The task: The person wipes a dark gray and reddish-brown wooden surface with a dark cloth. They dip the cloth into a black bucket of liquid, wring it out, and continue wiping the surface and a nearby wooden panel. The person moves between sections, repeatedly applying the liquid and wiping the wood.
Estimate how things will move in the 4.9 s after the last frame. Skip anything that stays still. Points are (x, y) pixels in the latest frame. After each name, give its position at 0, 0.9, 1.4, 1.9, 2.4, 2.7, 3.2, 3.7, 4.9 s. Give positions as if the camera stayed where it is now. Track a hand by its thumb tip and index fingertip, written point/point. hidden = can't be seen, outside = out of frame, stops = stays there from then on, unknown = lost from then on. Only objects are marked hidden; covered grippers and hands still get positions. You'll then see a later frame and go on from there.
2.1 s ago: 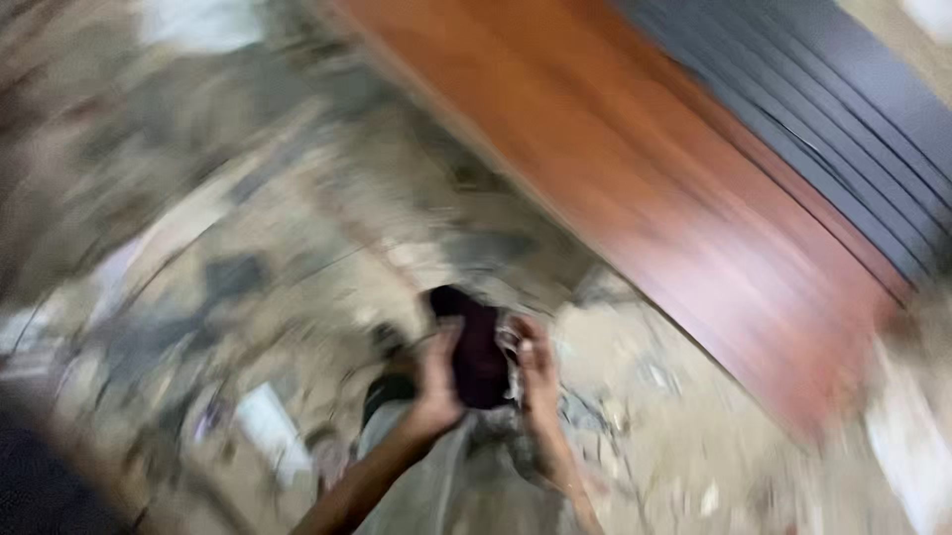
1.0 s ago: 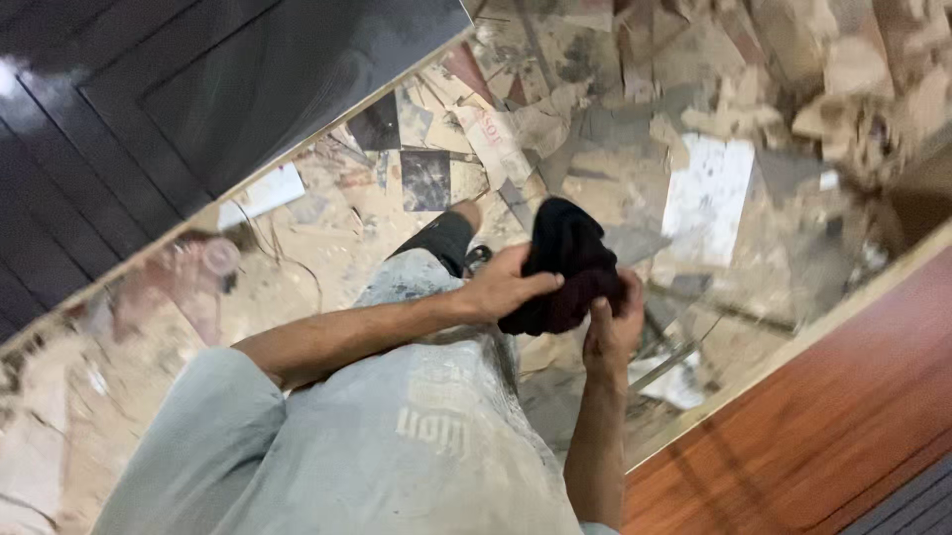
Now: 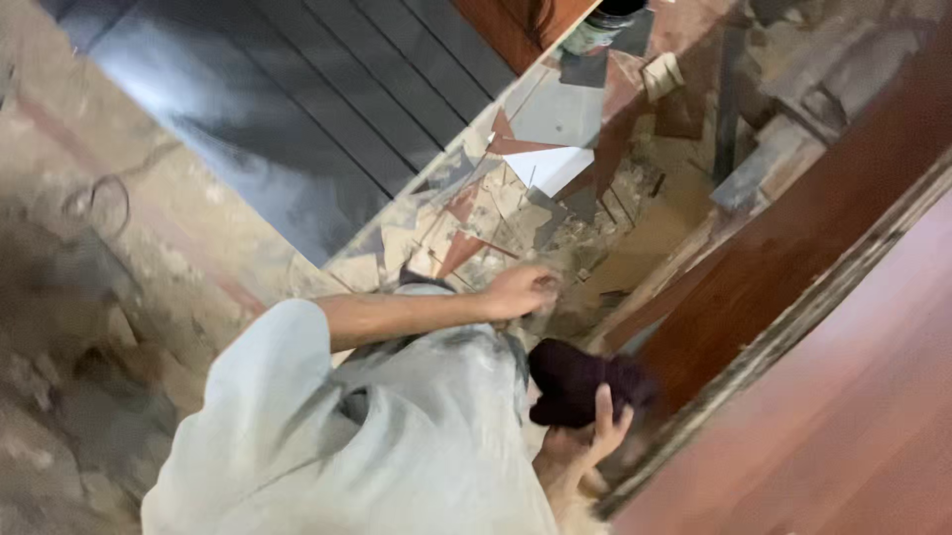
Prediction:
dark cloth: (583, 383) (815, 113) outside outside outside outside (589, 6) (606, 40) (617, 28)
left hand: (556, 300)/(560, 281) (780, 61)/(758, 74) outside outside outside outside (609, 25)/(575, 41) (573, 37)/(576, 51) (602, 24)/(591, 26)
right hand: (594, 402)/(623, 389) (872, 119)/(895, 110) outside outside outside outside outside (609, 20)/(599, 24) (607, 19)/(613, 30)

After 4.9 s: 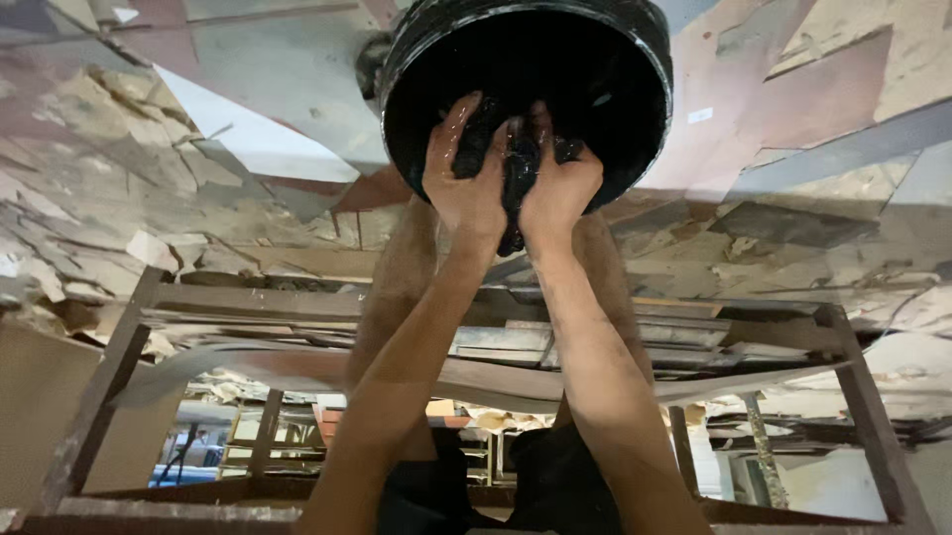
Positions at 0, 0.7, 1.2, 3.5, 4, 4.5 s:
dark cloth: (513, 166) (518, 148) (468, 212) outside outside outside
left hand: (502, 128)/(482, 103) (494, 95)/(471, 81) (428, 216)/(395, 178) unknown
right hand: (538, 111)/(536, 125) (551, 99)/(546, 113) (541, 195)/(524, 176) outside outside outside

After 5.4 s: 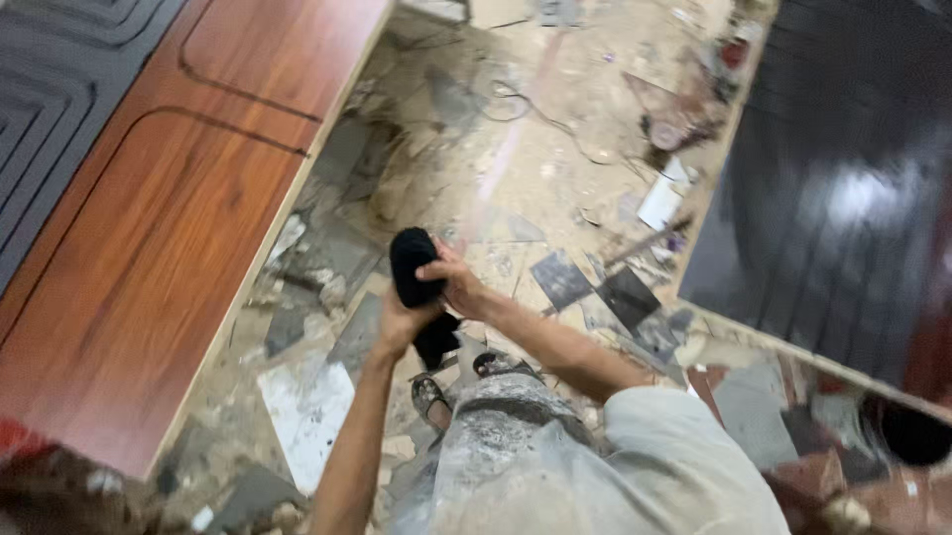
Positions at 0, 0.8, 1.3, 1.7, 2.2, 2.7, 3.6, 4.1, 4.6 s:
dark cloth: (421, 285) (458, 209) (482, 136) (477, 167) (469, 192) (455, 242) (412, 280) (233, 322) (69, 368)
left hand: (440, 303)/(428, 274) (458, 213)/(460, 198) (464, 130)/(464, 102) (486, 192)/(483, 174) (447, 203)/(451, 162) (445, 204)/(457, 173) (391, 266)/(389, 257) (194, 367)/(171, 364) (74, 427)/(48, 427)
right hand: (431, 271)/(415, 240) (463, 224)/(469, 218) (492, 172)/(504, 132) (493, 165)/(463, 164) (497, 202)/(494, 177) (451, 244)/(447, 268) (415, 294)/(420, 290) (255, 253)/(247, 245) (33, 301)/(35, 281)

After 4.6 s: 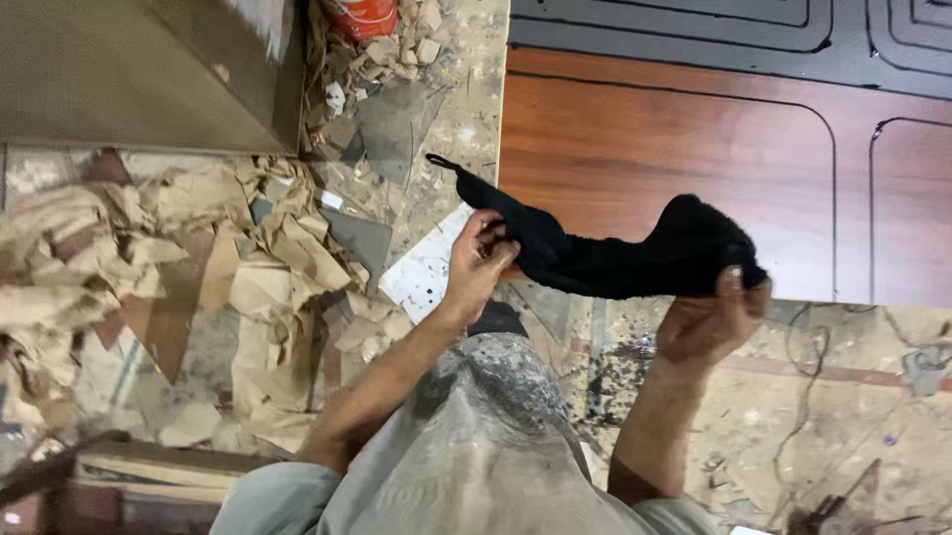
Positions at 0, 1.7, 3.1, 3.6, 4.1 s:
dark cloth: (610, 260) (585, 113) (523, 100) hidden hidden
left hand: (518, 242)/(508, 214) (546, 24)/outside outside outside outside
right hand: (726, 269)/(733, 246) (524, 97)/(572, 102) (488, 60)/(520, 66) unknown

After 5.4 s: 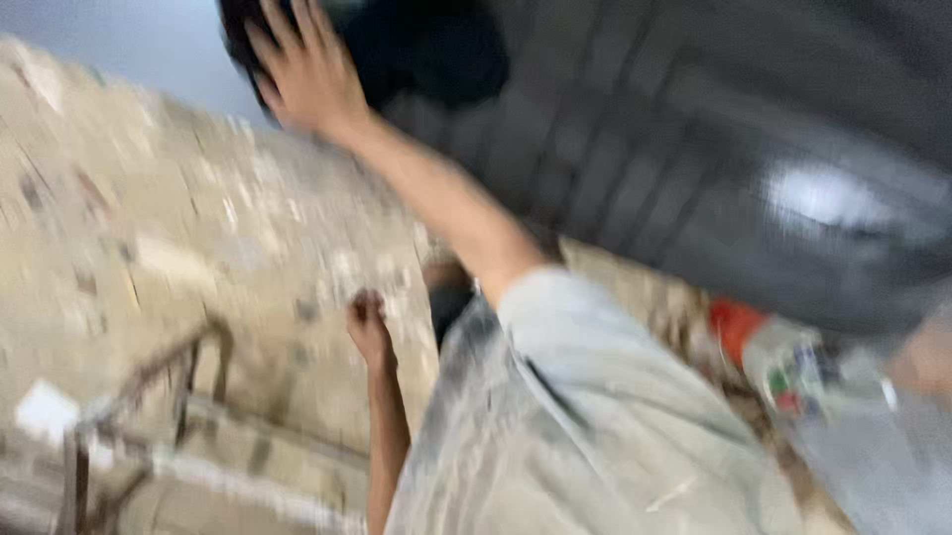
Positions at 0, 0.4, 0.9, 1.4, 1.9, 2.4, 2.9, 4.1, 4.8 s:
dark cloth: (379, 45) (573, 34) outside outside outside outside outside hidden outside
left hand: (372, 292)/(369, 285) (306, 183)/(308, 174) outside outside outside outside outside outside outside
right hand: (253, 71)/(245, 12) (534, 78)/(615, 27) outside outside outside unknown

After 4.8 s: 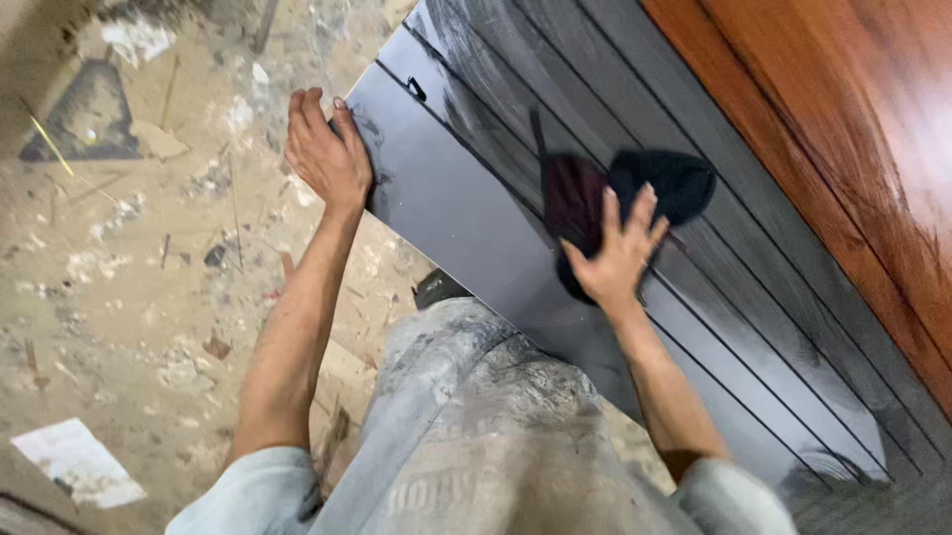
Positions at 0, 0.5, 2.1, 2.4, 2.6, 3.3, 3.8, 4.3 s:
dark cloth: (622, 205) hidden hidden hidden (760, 354) (778, 502) outside hidden
left hand: (338, 97)/(311, 81) (320, 125)/(298, 104) (579, 287)/(573, 250) (603, 298)/(596, 261) (603, 296)/(594, 258) (655, 343)/(666, 311) (839, 421)/(849, 388) (854, 409)/(854, 381)

